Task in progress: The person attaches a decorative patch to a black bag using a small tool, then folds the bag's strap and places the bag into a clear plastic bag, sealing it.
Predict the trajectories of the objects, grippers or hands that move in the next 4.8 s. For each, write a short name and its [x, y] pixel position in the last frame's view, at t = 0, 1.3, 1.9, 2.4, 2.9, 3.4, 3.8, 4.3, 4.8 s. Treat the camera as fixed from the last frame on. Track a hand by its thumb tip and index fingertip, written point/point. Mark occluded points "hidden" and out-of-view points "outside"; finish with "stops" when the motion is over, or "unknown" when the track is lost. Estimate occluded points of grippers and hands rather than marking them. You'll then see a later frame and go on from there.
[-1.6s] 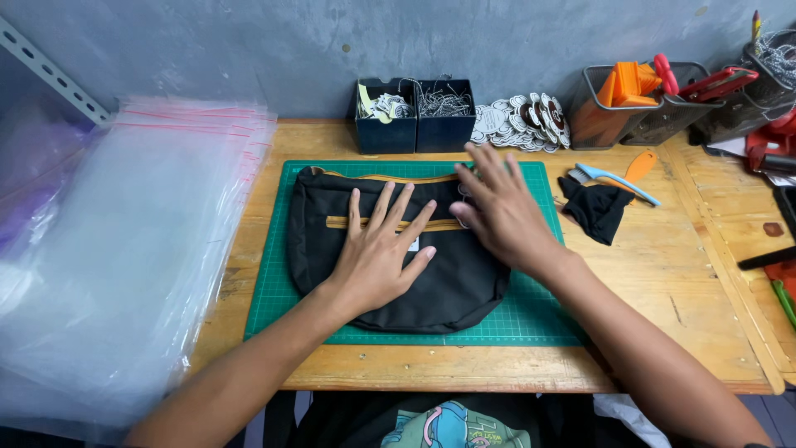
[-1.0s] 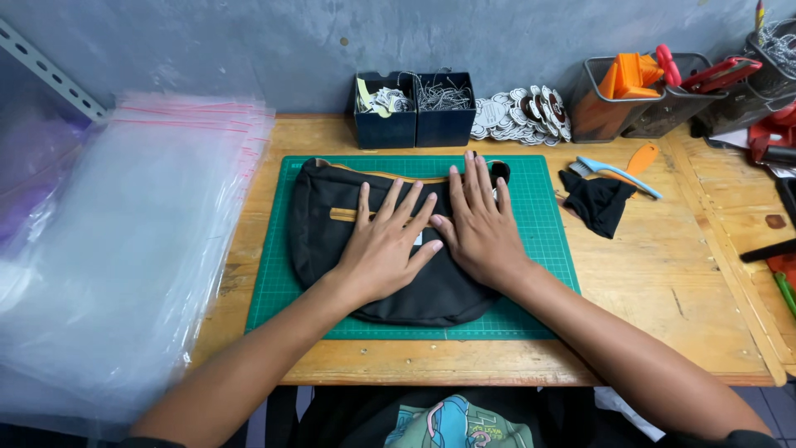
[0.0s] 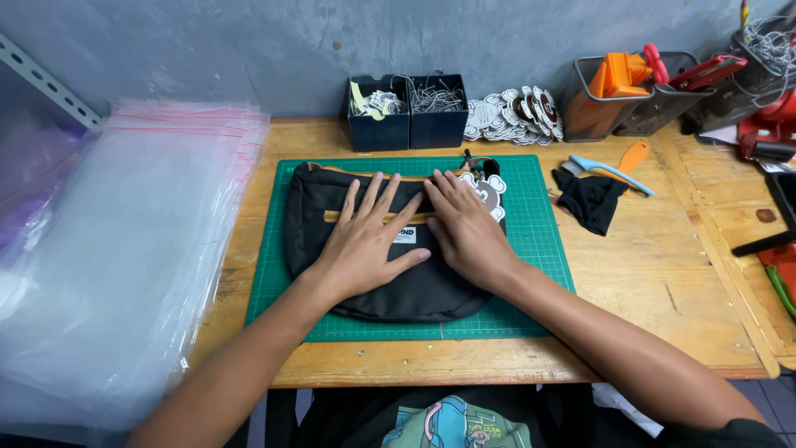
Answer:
skull and crossbones hang tag: [484, 197] [479, 205] [477, 206] [485, 210] [514, 205] [488, 199] [449, 174] [455, 186] [492, 201]
left hand: [429, 255]/[421, 198] [440, 271]/[456, 220] [440, 273]/[454, 223] [440, 272]/[455, 220] [441, 275]/[448, 231] [443, 261]/[453, 210] [441, 262]/[452, 212] [441, 263]/[435, 207] [427, 239]/[420, 190]
right hand: [428, 224]/[426, 183] [462, 159]/[462, 154] [464, 165]/[465, 163] [470, 174]/[465, 169] [440, 217]/[438, 187] [489, 187]/[490, 148] [474, 179]/[479, 156] [484, 188]/[452, 179] [421, 223]/[422, 176]

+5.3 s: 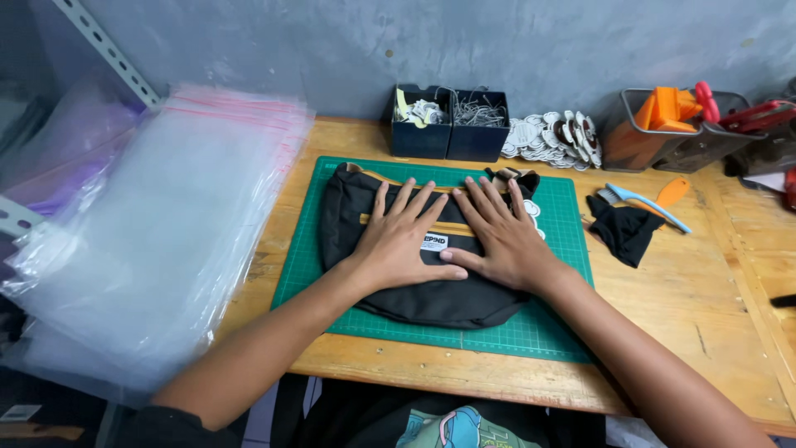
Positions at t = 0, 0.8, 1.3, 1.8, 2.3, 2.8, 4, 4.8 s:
black bag with tan zippers: [425, 249] [429, 248] [429, 248] [428, 248] [416, 255] [442, 249] [442, 249] [436, 253]
clear plastic bag: hidden hidden hidden hidden hidden [173, 231] [283, 189] [258, 174]
skull and crossbones hang tag: [531, 217] [531, 217] [531, 217] [515, 212] [512, 216] stops
left hand: [463, 278]/[444, 200] [453, 276]/[425, 189] [463, 249]/[444, 190] [457, 255]/[444, 198] [393, 227]/[389, 227] [244, 204]/[222, 181] [382, 225]/[367, 175] [319, 191]/[317, 181]
right hand: [442, 257]/[454, 192] [438, 249]/[440, 204] [460, 232]/[448, 190] [513, 222]/[515, 170] [417, 205]/[410, 194] [264, 162]/[245, 159] [385, 220]/[383, 208] [403, 198]/[414, 183]

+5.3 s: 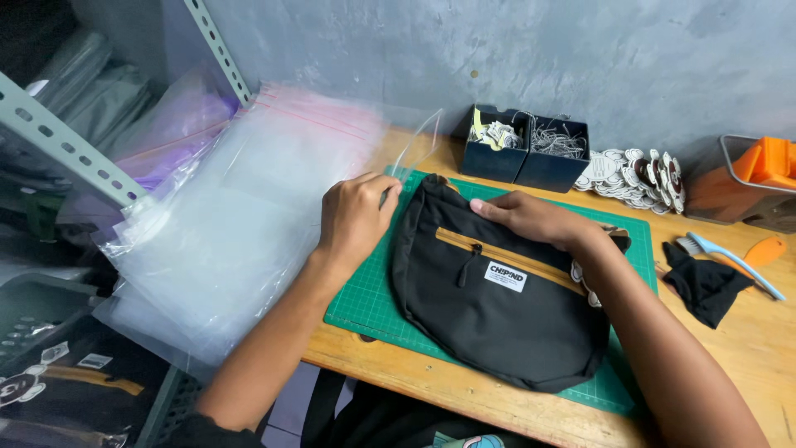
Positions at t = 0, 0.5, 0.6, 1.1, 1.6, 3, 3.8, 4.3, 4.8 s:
black bag with tan zippers: [500, 286] [541, 311] [544, 316] [523, 309] [499, 294] [473, 270] [465, 262] stops
clear plastic bag: [336, 174] [347, 195] [351, 202] [345, 201] [366, 202] [374, 206] [355, 200] stops
small black and white stickers: hidden hidden hidden hidden hidden hidden [500, 126] [497, 113] [509, 160]
left hand: [395, 189]/[396, 191] [397, 220]/[404, 218] [399, 233]/[405, 228] [399, 257]/[409, 218] [387, 272]/[420, 270] [402, 292]/[411, 281] [472, 176]/[476, 159] [491, 141]/[495, 129] [493, 175]/[500, 178]
right hand: [470, 203]/[472, 229] [489, 233]/[512, 259] [490, 238]/[516, 263] [471, 234]/[486, 258] [462, 216]/[452, 189] [454, 208]/[468, 197] [515, 138]/[513, 124] [513, 114]/[520, 114] [512, 173]/[513, 165]

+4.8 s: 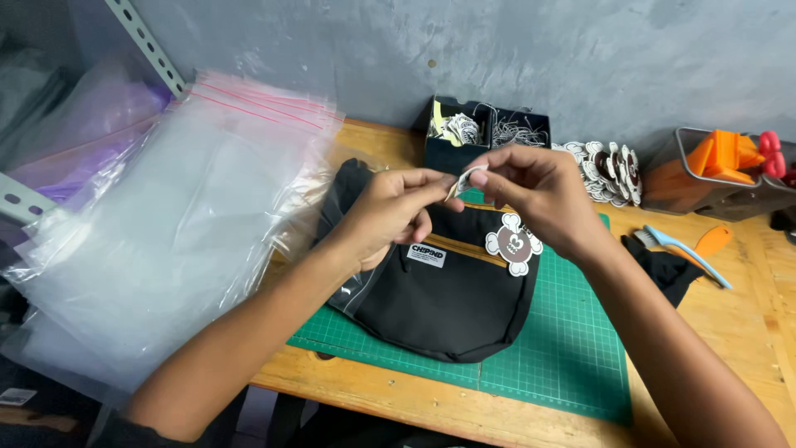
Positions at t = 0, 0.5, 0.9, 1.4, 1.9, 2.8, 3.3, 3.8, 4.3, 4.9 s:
black bag with tan zippers: [429, 266] [429, 266] [429, 266] [429, 266] [429, 266] [431, 272] [435, 267] [426, 249] stops
clear plastic bag: [305, 214] [305, 214] [320, 210] [317, 215] [323, 222] [334, 219] [342, 215] [333, 196] [343, 200] [368, 214]
small black and white stickers: [463, 183] [523, 259] [483, 264] [439, 252] [441, 296] stops
left hand: [451, 184]/[460, 184] [458, 222]/[459, 207] [402, 277]/[380, 264] [386, 271]/[372, 275] [375, 339]/[313, 349] [398, 325]/[345, 336] [406, 324]/[362, 330] [381, 302]/[363, 300] [417, 323]/[373, 285] [435, 346]/[390, 318]
right hand: [472, 180]/[473, 172] [466, 218]/[467, 204] [449, 243]/[446, 231] [426, 230]/[415, 218] [435, 201]/[435, 161] [421, 206]/[430, 209] [429, 227]/[440, 213] [419, 206]/[444, 202] [456, 236]/[437, 197] [455, 212]/[496, 218]

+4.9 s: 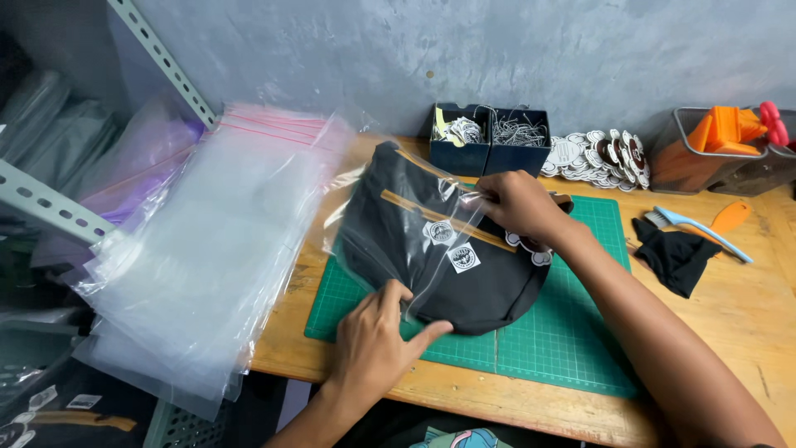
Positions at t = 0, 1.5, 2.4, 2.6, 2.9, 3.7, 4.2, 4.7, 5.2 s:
black bag with tan zippers: [440, 244] [411, 247] [405, 247] [409, 243] [413, 241] [415, 241] [405, 233] stops
clear plastic bag: [379, 212] [380, 223] [382, 226] [384, 224] [387, 217] [389, 213] [386, 216] [386, 220] [395, 221]
skull and crossbones hang tag: [531, 243] [512, 269] [501, 269] [500, 269] [501, 270] [515, 280] [495, 278] [487, 261] [497, 285]
left hand: [449, 328]/[405, 303] [416, 318]/[443, 288] [454, 333]/[435, 309] [450, 329]/[441, 308] [445, 334]/[420, 283] [435, 326]/[423, 287] [435, 310]/[434, 293] [416, 310]/[436, 289] [430, 291]/[467, 248]
right hand: [462, 204]/[501, 206] [491, 238]/[472, 198] [479, 233]/[472, 188] [481, 229]/[475, 189] [484, 230]/[482, 195] [487, 232]/[476, 208] [493, 261]/[478, 188] [494, 224]/[477, 189] [488, 224]/[471, 203]

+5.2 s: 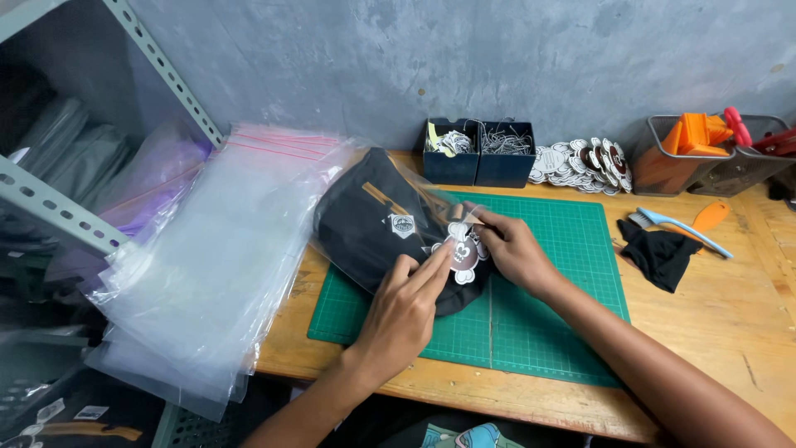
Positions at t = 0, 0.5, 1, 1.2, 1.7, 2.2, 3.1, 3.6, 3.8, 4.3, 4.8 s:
clear plastic bag: [388, 227] [396, 229] [406, 237] [407, 235] [408, 232] [408, 236] [406, 239] [402, 240] stops
skull and crossbones hang tag: [461, 254] [468, 253] [464, 250] [467, 235] [472, 218] stops
left hand: [421, 289]/[454, 247] [431, 298]/[469, 259] [454, 316]/[486, 267] [450, 319]/[500, 272] [462, 317]/[500, 265] [475, 294]/[477, 218] [505, 293]/[502, 230] [487, 280]/[496, 240] [486, 272]/[493, 229] [491, 279]/[503, 239] [484, 275]/[496, 245]
right hand: [476, 228]/[460, 209] [470, 239]/[472, 193] [473, 239]/[471, 223] [473, 223]/[470, 205] [475, 246]/[474, 196] [494, 222]/[482, 218] [497, 208]/[491, 219] [496, 228]/[499, 220] [484, 229]/[481, 227] [495, 230]/[489, 224] [500, 226]/[495, 225]

